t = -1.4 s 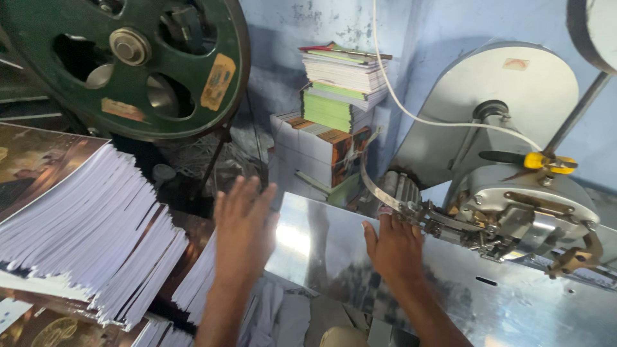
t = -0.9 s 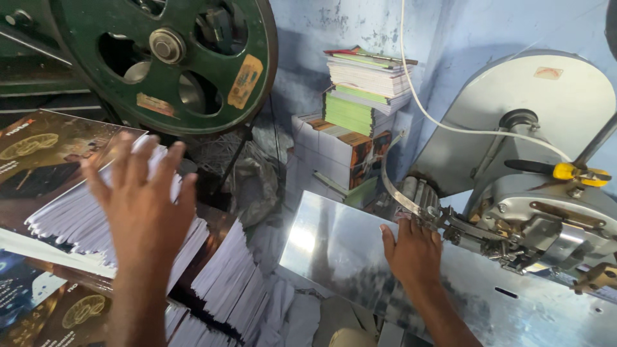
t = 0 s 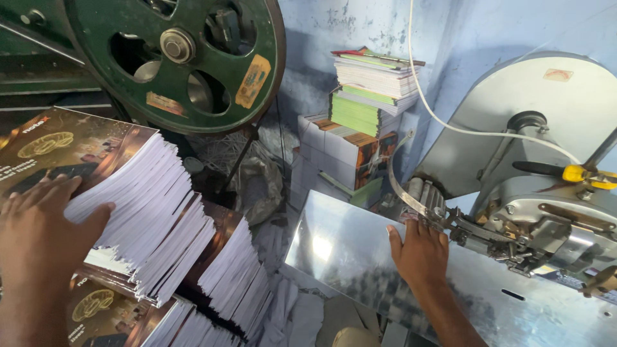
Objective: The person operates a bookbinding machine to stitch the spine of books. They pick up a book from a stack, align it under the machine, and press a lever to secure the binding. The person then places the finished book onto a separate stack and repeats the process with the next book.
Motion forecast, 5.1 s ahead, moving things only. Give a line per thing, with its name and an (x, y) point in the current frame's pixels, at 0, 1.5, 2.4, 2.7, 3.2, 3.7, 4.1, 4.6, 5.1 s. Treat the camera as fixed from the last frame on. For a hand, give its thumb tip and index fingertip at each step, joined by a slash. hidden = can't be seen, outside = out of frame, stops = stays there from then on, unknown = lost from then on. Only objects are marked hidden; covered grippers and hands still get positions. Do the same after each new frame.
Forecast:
brown noteX notebook: (53, 156) (116, 175) (111, 180) (106, 180) (106, 182) (112, 181) (146, 183) (211, 184) (286, 193)
left hand: (107, 205)/(71, 183) (176, 222)/(188, 197) (186, 225)/(192, 200) (193, 229)/(192, 203) (187, 232)/(188, 208) (187, 236)/(192, 224) (184, 231)/(195, 215) (217, 229)/(220, 215) (274, 258)/(286, 231)
right hand: (390, 228)/(407, 224) (376, 229)/(385, 212) (265, 202)/(262, 211) (253, 192)/(239, 203) (213, 193)/(199, 216) (208, 205)/(204, 202) (237, 209)/(233, 202) (293, 212)/(288, 201) (353, 230)/(348, 217)

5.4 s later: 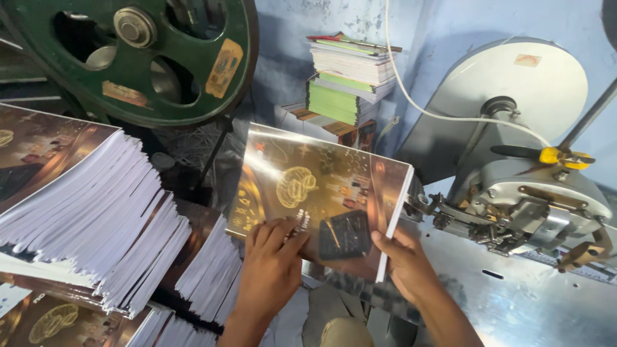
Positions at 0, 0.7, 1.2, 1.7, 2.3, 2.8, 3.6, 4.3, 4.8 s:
brown noteX notebook: (318, 198) (376, 214) (394, 228) (399, 233) (402, 236) (395, 240) (387, 236) (381, 245) (367, 249)
left hand: (294, 255)/(304, 233) (373, 187)/(385, 149) (382, 197)/(396, 179) (389, 203)/(400, 187) (391, 207)/(402, 193) (360, 196)/(350, 167) (323, 217)/(328, 204) (316, 237)/(319, 230) (306, 241)/(308, 232)
right hand: (377, 235)/(369, 221) (431, 252)/(419, 238) (444, 263)/(433, 243) (449, 266)/(437, 248) (453, 267)/(439, 247) (456, 274)/(442, 263) (452, 271)/(440, 263) (456, 266)/(453, 240) (448, 278)/(436, 264)

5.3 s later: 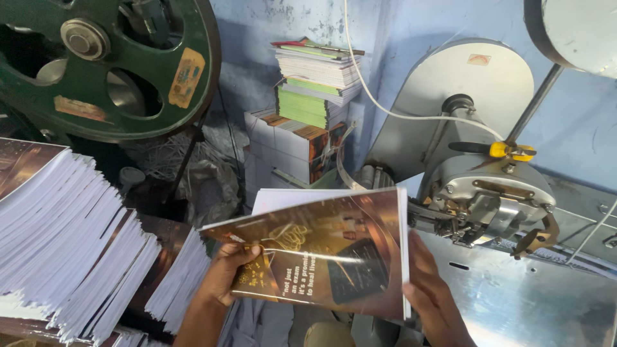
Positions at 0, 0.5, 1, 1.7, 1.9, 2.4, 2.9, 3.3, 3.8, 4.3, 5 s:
brown noteX notebook: (316, 251) (291, 230) (269, 229) (247, 215) (256, 223) (284, 233) (304, 241) (313, 246) (329, 254) (357, 263) (377, 268)
left hand: (257, 249)/(260, 238) (231, 242)/(234, 227) (200, 244)/(214, 239) (169, 235)/(173, 219) (187, 226)/(190, 214) (237, 190)/(230, 186) (267, 197)/(251, 193) (274, 200)/(257, 193) (295, 208)/(275, 198) (323, 215)/(300, 206) (342, 221)/(320, 213)
right hand: (407, 280)/(394, 255) (373, 298)/(358, 257) (337, 289)/(330, 271) (302, 258)/(291, 245) (308, 250)/(298, 236) (342, 230)/(334, 225) (359, 225)/(360, 227) (363, 228)/(374, 241) (388, 234)/(399, 241) (419, 242)/(431, 258) (443, 247)/(456, 268)

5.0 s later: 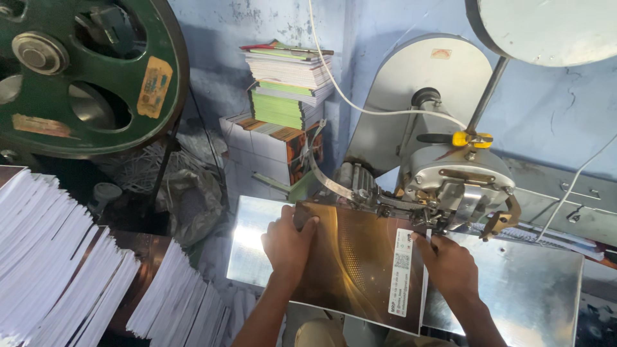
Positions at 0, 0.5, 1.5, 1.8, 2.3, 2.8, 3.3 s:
brown noteX notebook: (353, 264) (367, 265) (387, 268) (388, 269) (390, 268) (392, 267) (402, 271)
left hand: (315, 220)/(294, 214) (325, 222)/(306, 217) (346, 226)/(329, 204) (348, 226)/(330, 204) (349, 226)/(331, 203) (349, 226)/(332, 203) (350, 234)/(343, 216)
right hand: (415, 238)/(429, 257) (427, 240)/(441, 261) (450, 250)/(457, 226) (452, 250)/(457, 227) (453, 250)/(458, 226) (455, 249)/(460, 224) (462, 251)/(467, 226)

